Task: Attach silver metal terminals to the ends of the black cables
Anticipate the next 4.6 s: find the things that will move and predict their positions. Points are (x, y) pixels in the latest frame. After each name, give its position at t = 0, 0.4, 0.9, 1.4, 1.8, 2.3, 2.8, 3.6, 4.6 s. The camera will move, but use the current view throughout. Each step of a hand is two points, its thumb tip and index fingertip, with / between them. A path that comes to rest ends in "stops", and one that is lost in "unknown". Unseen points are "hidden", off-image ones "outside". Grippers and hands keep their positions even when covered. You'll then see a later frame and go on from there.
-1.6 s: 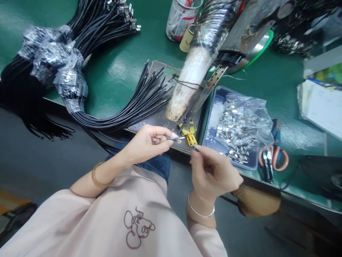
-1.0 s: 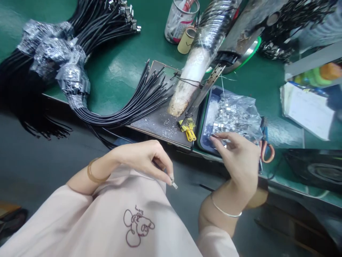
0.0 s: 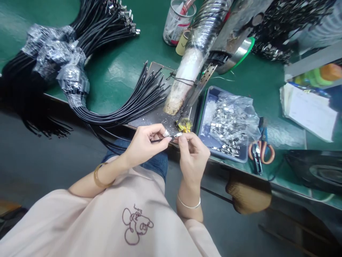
black cable: (158, 141) (159, 141) (158, 141) (157, 142) (159, 146) (159, 141) (161, 133) (164, 126) hidden
silver metal terminal: (178, 135) (179, 136) (176, 137) (183, 138) (177, 145) (174, 137) (173, 134) (177, 127) hidden
left hand: (171, 139)/(165, 142) (170, 140)/(163, 143) (169, 141)/(162, 144) (170, 141)/(165, 146) (169, 144)/(171, 148) (168, 142)/(173, 143) (174, 136)/(171, 139) (177, 127)/(174, 131) (152, 117)/(154, 115)
right hand: (179, 135)/(174, 141) (181, 135)/(176, 143) (175, 137)/(173, 146) (181, 139)/(181, 137) (180, 137)/(179, 149) (175, 138)/(174, 141) (195, 140)/(198, 138) (178, 131)/(178, 134) (223, 137)/(228, 146)

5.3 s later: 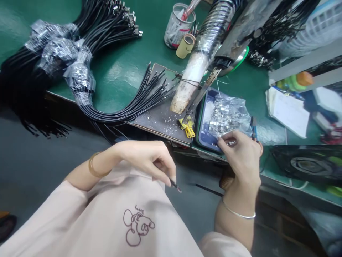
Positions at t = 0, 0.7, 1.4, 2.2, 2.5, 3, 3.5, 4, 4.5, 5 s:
black cable: (173, 183) (170, 131) (168, 136) (168, 133) (168, 132) (170, 128) stops
silver metal terminal: (219, 138) (180, 131) (181, 134) (180, 134) (180, 132) (181, 127) (182, 123) stops
left hand: (172, 186)/(171, 190) (185, 135)/(176, 138) (179, 135)/(177, 138) (180, 135)/(176, 137) (182, 136)/(174, 136) (180, 130)/(178, 134) (182, 126)/(180, 129) (181, 124)/(177, 129) (182, 124)/(178, 128) (180, 127)/(179, 131)
right hand: (217, 134)/(222, 141) (182, 133)/(180, 134) (182, 136)/(181, 136) (191, 135)/(189, 133) (186, 136)/(187, 135) (182, 133)/(182, 135) (183, 130)/(182, 134) (182, 130)/(181, 135) (184, 128)/(183, 132) (184, 129)/(184, 134)

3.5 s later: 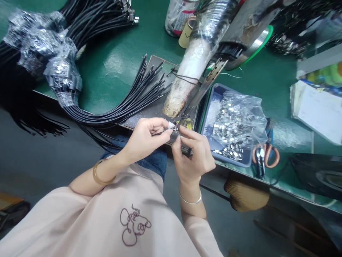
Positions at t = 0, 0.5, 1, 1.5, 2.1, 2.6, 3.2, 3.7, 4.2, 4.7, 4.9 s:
black cable: (161, 132) (161, 131) (161, 131) (160, 132) (159, 133) (161, 132) (160, 131) (161, 131) (160, 133) (157, 141) (156, 147)
silver metal terminal: (176, 128) (175, 128) (176, 127) (175, 129) (175, 130) (176, 129) (175, 129) (176, 128) (176, 130) (173, 141) (170, 147)
left hand: (175, 133)/(172, 136) (174, 130)/(170, 135) (174, 130)/(170, 135) (172, 133)/(171, 138) (173, 134)/(173, 139) (173, 132)/(171, 137) (172, 133)/(173, 137) (172, 133)/(174, 136) (171, 136)/(170, 139) (170, 142)/(168, 148) (167, 149)/(167, 154)
right hand: (177, 136)/(175, 142) (177, 136)/(174, 142) (178, 134)/(175, 140) (178, 135)/(177, 142) (179, 134)/(176, 138) (177, 134)/(176, 138) (177, 135)/(177, 141) (177, 133)/(177, 137) (177, 136)/(177, 140) (179, 145)/(178, 142) (173, 149)/(170, 151)

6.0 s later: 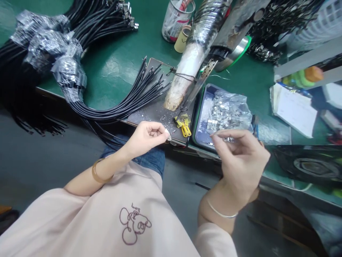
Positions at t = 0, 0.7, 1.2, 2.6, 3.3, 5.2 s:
black cable: (162, 133) (161, 139) (161, 140) (160, 138) (159, 127) (155, 153)
silver metal terminal: (212, 135) (185, 135) (177, 137) (176, 140) (171, 128) (162, 156)
left hand: (172, 137)/(164, 142) (172, 139)/(168, 144) (169, 140)/(166, 145) (170, 139)/(170, 144) (172, 128)/(167, 133) (157, 154)/(153, 161)
right hand: (208, 136)/(210, 138) (187, 134)/(182, 138) (181, 134)/(177, 142) (179, 132)/(178, 141) (191, 145)/(188, 139) unknown

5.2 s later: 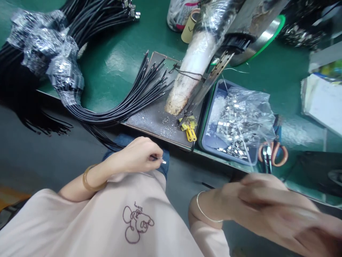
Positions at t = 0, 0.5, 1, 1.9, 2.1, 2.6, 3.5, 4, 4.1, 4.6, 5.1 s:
plastic-wrapped bundle of black cables: (96, 117) (92, 118) (89, 118) (97, 121) stops
silver metal terminal: hidden hidden hidden (232, 144) (201, 139) (179, 134) (178, 135) (179, 139) (178, 140) (173, 141) (174, 149)
left hand: (158, 159)/(154, 166) (148, 105)/(151, 104) (152, 123)/(157, 122) (178, 144)/(168, 147) (177, 137)/(168, 139) (181, 140)/(175, 140) (176, 139)/(173, 142) (175, 140)/(176, 143) (176, 142)/(176, 144) (177, 141)/(166, 152) (177, 150)/(168, 158)

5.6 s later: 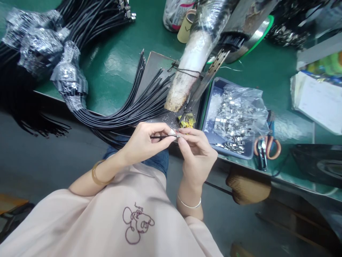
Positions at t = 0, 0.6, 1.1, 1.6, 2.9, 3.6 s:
black cable: (158, 137) (160, 136) (162, 136) (163, 134) (163, 126) (163, 125)
silver metal terminal: (177, 136) (175, 135) (174, 139) (176, 136) (177, 130) (179, 128)
left hand: (175, 139)/(173, 141) (174, 136)/(169, 145) (175, 139)/(169, 146) (178, 137)/(173, 139) (176, 131)/(171, 136) (177, 129)/(179, 133)
right hand: (178, 137)/(177, 136) (176, 139)/(175, 137) (176, 139)/(174, 136) (203, 138)/(199, 135) (179, 135)/(180, 139) (181, 133)/(180, 139)

